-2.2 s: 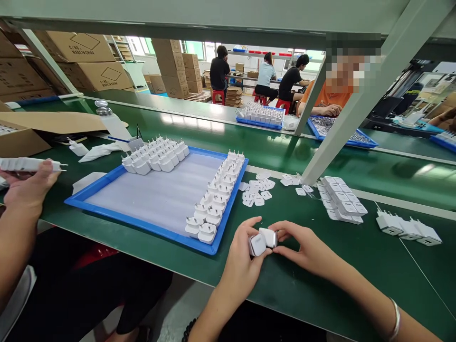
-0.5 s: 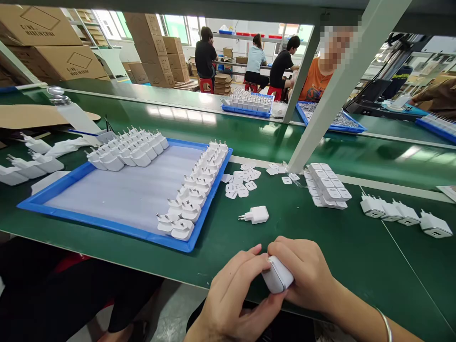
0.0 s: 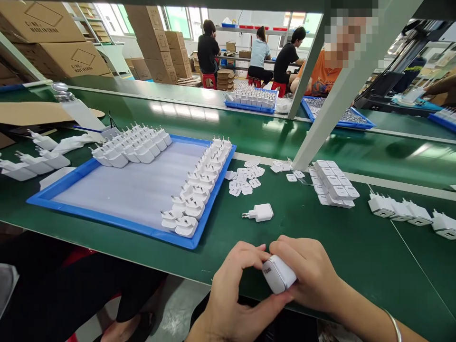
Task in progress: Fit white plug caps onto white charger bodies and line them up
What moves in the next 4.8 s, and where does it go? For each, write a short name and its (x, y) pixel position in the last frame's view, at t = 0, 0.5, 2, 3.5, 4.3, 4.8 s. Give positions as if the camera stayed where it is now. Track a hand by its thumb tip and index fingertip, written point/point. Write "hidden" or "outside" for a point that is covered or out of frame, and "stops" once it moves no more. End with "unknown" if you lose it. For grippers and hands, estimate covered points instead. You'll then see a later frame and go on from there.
white charger body with dark trim: (280, 274) (280, 272) (276, 255) (270, 249) (259, 243) (256, 245)
white square plug cap: (274, 277) (274, 276) (267, 255) (260, 248) (247, 239) (216, 227)
left hand: (283, 291)/(268, 273) (276, 286)/(278, 263) (262, 263)/(267, 240) (258, 254)/(259, 237) (239, 239)/(246, 232) (212, 223)/(213, 222)
right hand: (277, 260)/(278, 268) (282, 259)/(279, 266) (277, 254)/(279, 256) (276, 244)/(276, 251) (258, 249)/(256, 242) (256, 253)/(254, 241)

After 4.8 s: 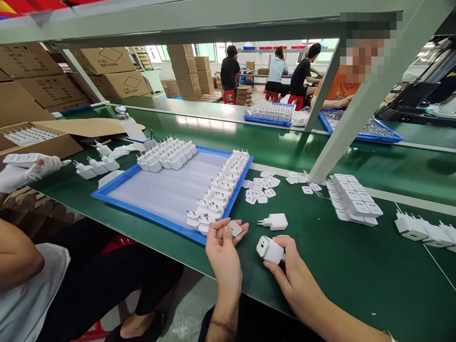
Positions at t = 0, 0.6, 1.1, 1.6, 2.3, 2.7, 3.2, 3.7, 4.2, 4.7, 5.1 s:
white charger body with dark trim: (271, 250) (258, 242) (255, 240) (254, 238) (265, 252) (256, 254) (263, 254) stops
white square plug cap: (235, 228) (271, 249) (280, 256) (283, 245) (283, 239) (278, 246) (275, 260) stops
left hand: (232, 224)/(233, 224) (265, 237)/(265, 221) (250, 243)/(252, 225) (253, 245)/(245, 227) (267, 262)/(262, 226) (261, 262)/(259, 246) (274, 267)/(274, 247) (276, 269)/(275, 247) stops
right hand: (271, 258)/(270, 246) (282, 248)/(268, 241) (297, 259)/(285, 261) (287, 246)/(288, 251) (284, 238)/(279, 234) (278, 244)/(272, 237) (275, 260)/(279, 257) (274, 255)/(278, 258) (274, 259)/(280, 255) (274, 262)/(285, 258) (273, 256)/(284, 258)

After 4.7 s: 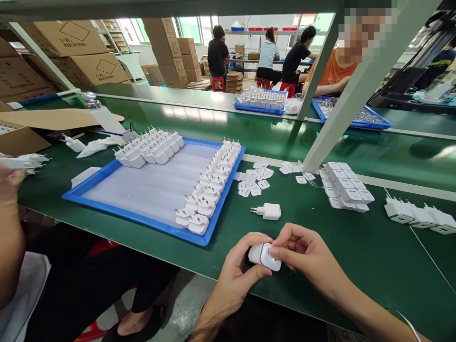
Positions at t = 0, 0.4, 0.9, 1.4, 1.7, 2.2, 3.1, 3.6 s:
white square plug cap: (271, 257) (271, 257) (272, 259) (272, 259) (274, 259) (278, 233) (279, 255) (285, 252)
left hand: (273, 271)/(271, 246) (273, 268)/(271, 244) (276, 272)/(273, 248) (276, 272)/(274, 247) (276, 271)/(276, 245) (265, 252)/(273, 241) (261, 263)/(263, 242) (265, 263)/(267, 245)
right hand: (269, 259)/(280, 254) (267, 253)/(279, 253) (269, 251)/(279, 254) (269, 250)/(281, 258) (273, 250)/(284, 260) (283, 237)/(288, 240) (276, 249)/(275, 254) (278, 252)/(276, 255)

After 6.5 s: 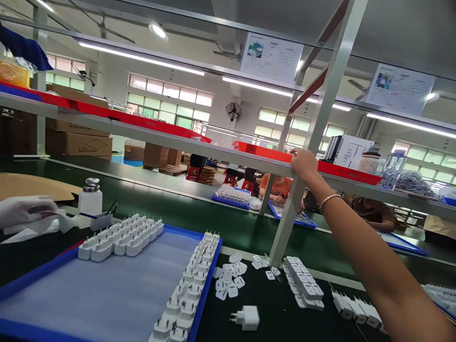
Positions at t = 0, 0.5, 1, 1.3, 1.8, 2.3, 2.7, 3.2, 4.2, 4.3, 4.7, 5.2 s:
white square plug cap: hidden (263, 262) (261, 268) (274, 295) outside outside outside outside outside outside outside outside
right hand: (293, 157)/(291, 156) (259, 252)/(263, 257) (254, 251)/(259, 259) (268, 298)/(273, 307) outside outside outside outside outside outside outside outside

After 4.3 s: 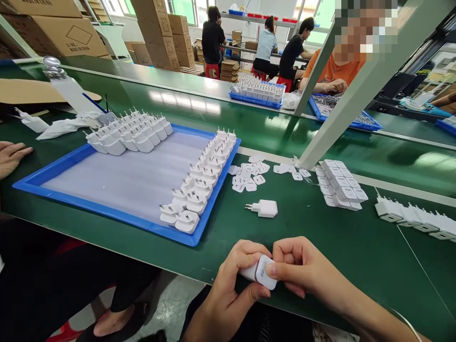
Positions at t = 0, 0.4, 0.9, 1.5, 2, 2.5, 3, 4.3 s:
white charger body with dark trim: (253, 269) (253, 266) (254, 266) (244, 281) (239, 286) (243, 285) (247, 285) (247, 285)
white square plug cap: (267, 273) (265, 268) (264, 268) (247, 281) (241, 286) (246, 285) (250, 285) (250, 285)
left hand: (265, 289)/(265, 265) (264, 284)/(261, 262) (265, 282)/(260, 260) (257, 292)/(262, 275) (256, 286)/(261, 289) (240, 262)/(262, 282) (245, 264)/(264, 284) (246, 262)/(265, 286)
right hand: (261, 274)/(284, 279) (261, 267)/(287, 277) (257, 270)/(289, 276) (269, 231)/(267, 264) (263, 234)/(262, 262) (252, 282)/(266, 275) stops

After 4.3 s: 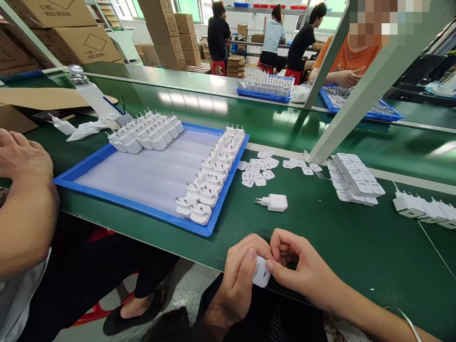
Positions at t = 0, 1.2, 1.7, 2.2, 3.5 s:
white charger body with dark trim: (259, 271) (255, 270) (133, 207) (165, 207) (164, 202)
white capped charger: (277, 202) (277, 202) (277, 202) (277, 202) (276, 240)
left hand: (258, 250)/(276, 273) (247, 247)/(269, 267) (148, 213)/(138, 199) (154, 225)/(170, 199) (287, 254)/(278, 233)
right hand: (262, 267)/(279, 263) (289, 245)/(285, 255) unknown

